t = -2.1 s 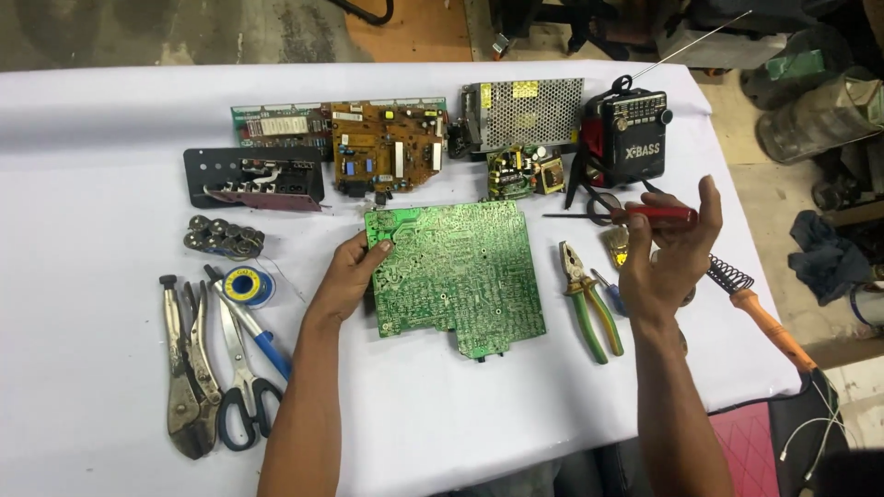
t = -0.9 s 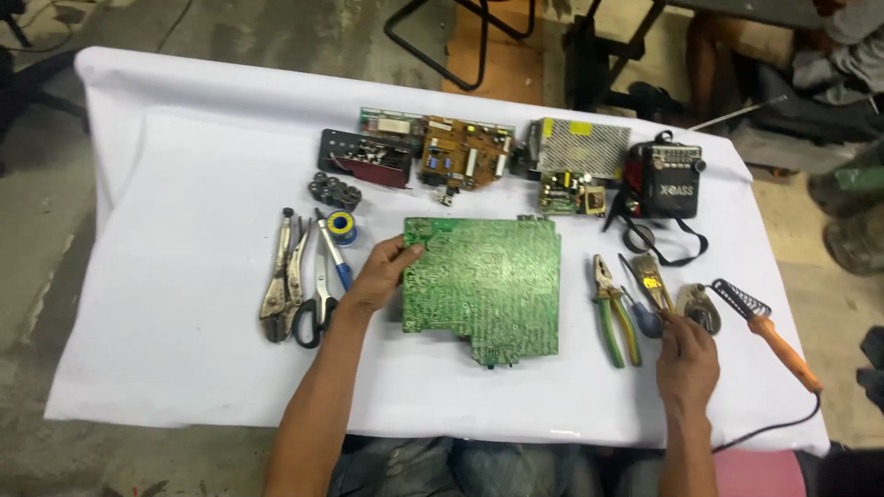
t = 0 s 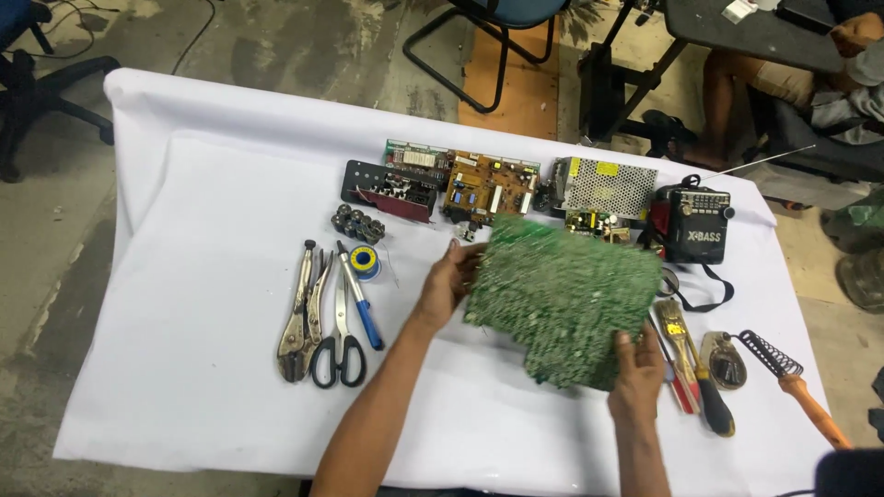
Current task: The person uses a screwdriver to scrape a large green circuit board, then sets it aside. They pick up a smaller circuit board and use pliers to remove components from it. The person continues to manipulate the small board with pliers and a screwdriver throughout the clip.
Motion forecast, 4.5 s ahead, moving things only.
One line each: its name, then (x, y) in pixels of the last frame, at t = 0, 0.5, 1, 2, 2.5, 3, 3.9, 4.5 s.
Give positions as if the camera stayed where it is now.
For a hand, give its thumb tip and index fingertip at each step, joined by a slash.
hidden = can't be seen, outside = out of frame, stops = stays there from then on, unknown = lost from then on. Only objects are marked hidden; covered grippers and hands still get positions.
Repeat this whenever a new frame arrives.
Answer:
large green circuit board: (564, 300) (736, 150) (534, 158) (478, 178) (478, 176) (499, 167) (512, 158) (493, 175)
left hand: (451, 245)/(488, 249) (525, 286)/(527, 277) (524, 278)/(525, 272) stops
right hand: (622, 337)/(644, 320) (774, 232)/(788, 220) (592, 189)/(616, 179) (538, 193)/(556, 173) (535, 192)/(557, 178) (565, 183)/(577, 168) (573, 171)/(588, 153) (532, 188)/(559, 172)

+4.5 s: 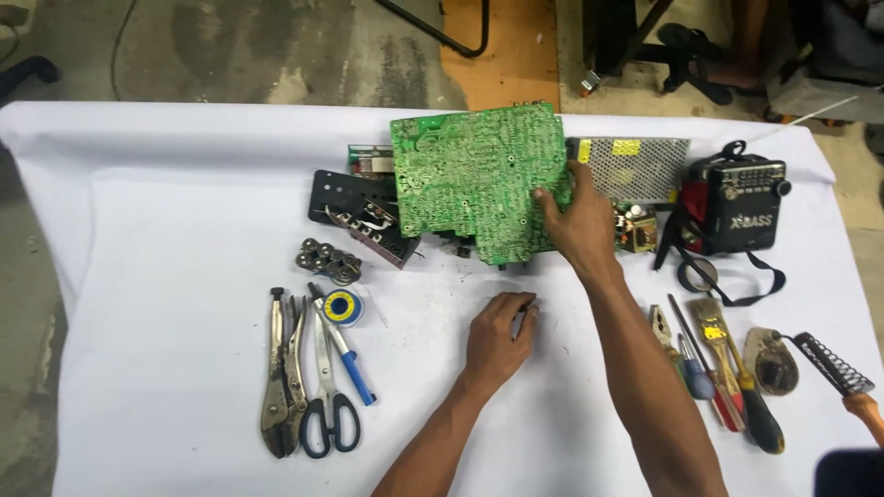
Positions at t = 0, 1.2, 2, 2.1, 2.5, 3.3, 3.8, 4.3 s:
power board with yellow transformer: (630, 229) (630, 229) (630, 229) (630, 229) (614, 234) (619, 229) (602, 237) (610, 241)
right hand: (532, 192)/(565, 165) (531, 207)/(566, 172) (607, 255)/(615, 196) (611, 257)/(616, 197) (613, 257)/(602, 205) (617, 257)/(615, 201) (599, 265)/(584, 208) (597, 288)/(582, 235)

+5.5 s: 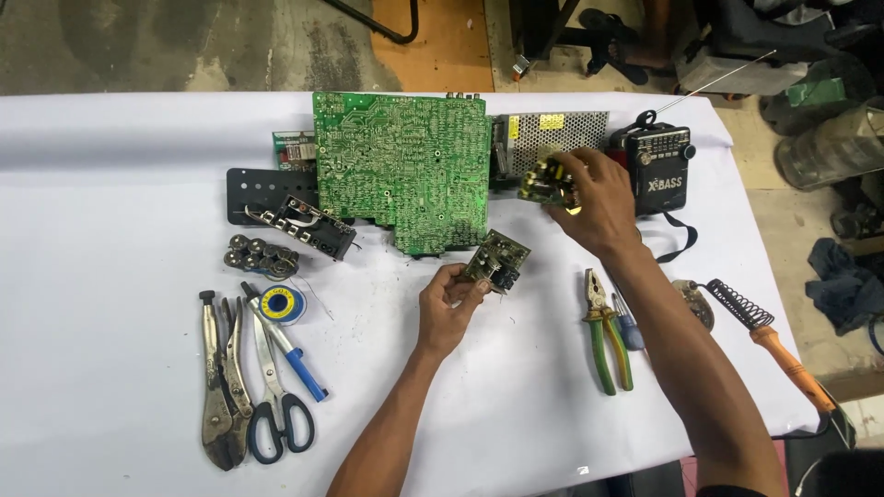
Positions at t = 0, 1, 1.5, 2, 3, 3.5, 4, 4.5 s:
small square circuit board: (497, 261) (498, 261) (494, 297) (461, 326) (459, 325) (452, 317) (449, 314) (457, 316)
left hand: (485, 284)/(474, 273) (484, 282)/(475, 273) (482, 320)/(472, 313) (454, 361)/(436, 349) (457, 349)/(439, 311) stops
right hand: (550, 210)/(556, 155) (572, 217)/(593, 189) (516, 293)/(517, 266) (495, 315)/(482, 293) (475, 344)/(472, 311) (471, 338)/(472, 335) (471, 335)/(472, 332) (488, 326)/(482, 319)

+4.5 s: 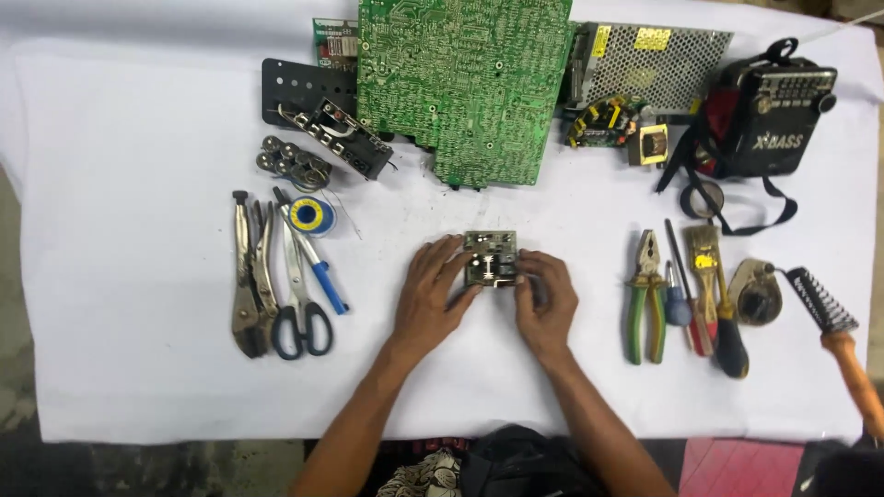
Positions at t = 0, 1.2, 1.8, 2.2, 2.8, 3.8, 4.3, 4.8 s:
right hand: (521, 274)/(517, 266) (520, 284)/(512, 269) (517, 284)/(507, 273) (517, 283)/(506, 273) (518, 291)/(517, 276) (514, 291)/(518, 285) (507, 290)/(509, 288) (509, 286)/(504, 283)

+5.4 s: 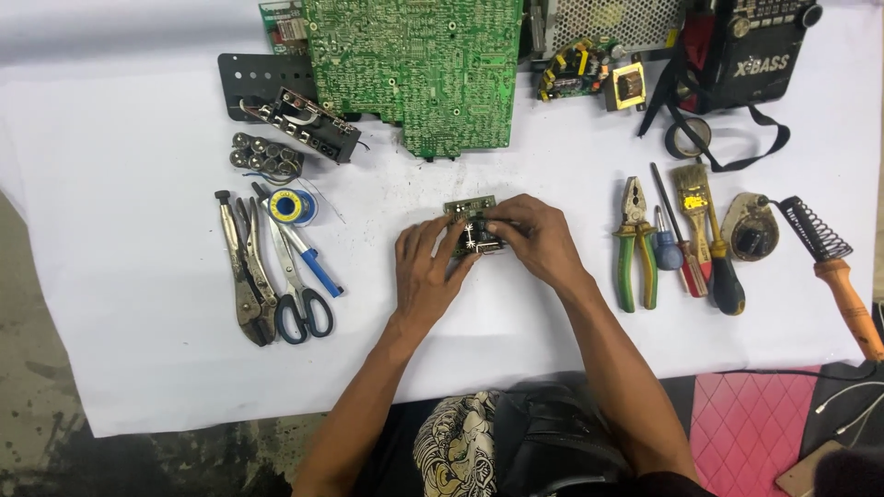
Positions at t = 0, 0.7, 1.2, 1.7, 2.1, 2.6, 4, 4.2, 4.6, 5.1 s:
green and yellow pliers: (635, 236) (635, 236) (635, 236) (635, 236) (635, 236) (635, 236) (610, 284) (564, 273) (562, 249) (543, 230)
right hand: (488, 227)/(486, 218) (493, 207)/(494, 201) (493, 209)/(493, 202) (677, 255)/(681, 240) (667, 260)/(681, 241) (665, 261)/(678, 239) (621, 319)/(590, 318) (559, 331)/(538, 289) (573, 297)/(566, 270) (565, 267)/(551, 240)

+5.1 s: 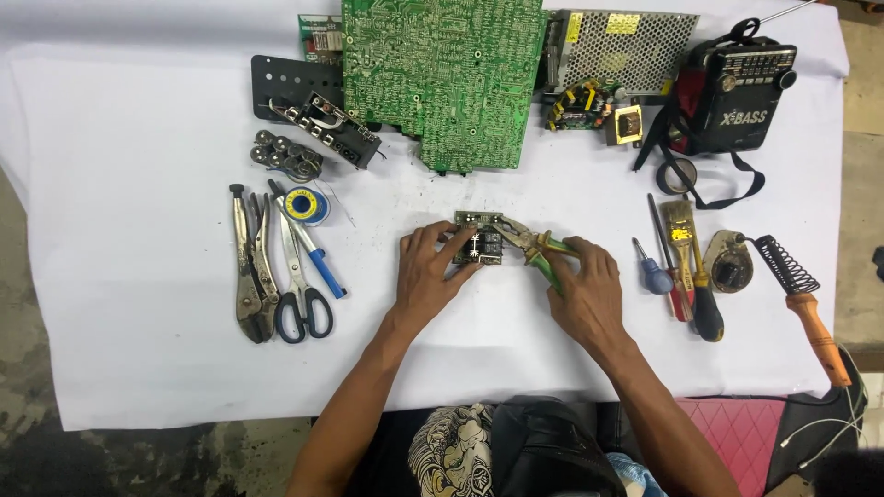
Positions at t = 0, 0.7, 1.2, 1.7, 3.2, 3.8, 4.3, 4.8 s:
blue and silver pen-shaped tool: (307, 240) (307, 240) (307, 240) (307, 240) (340, 270) (422, 229) (437, 233) (449, 250)
left hand: (477, 265)/(473, 229) (477, 265)/(471, 229) (457, 264)/(441, 233) (307, 305)/(301, 273) (335, 265)/(343, 255) (442, 234)/(436, 219) (454, 233)/(451, 219) (466, 241)/(463, 222)
right hand: (559, 283)/(548, 256) (550, 287)/(550, 267) (539, 277)/(539, 238) (540, 278)/(541, 243) (539, 278)/(543, 238) (540, 275)/(542, 238) (541, 275)/(541, 236) (549, 279)/(538, 235)

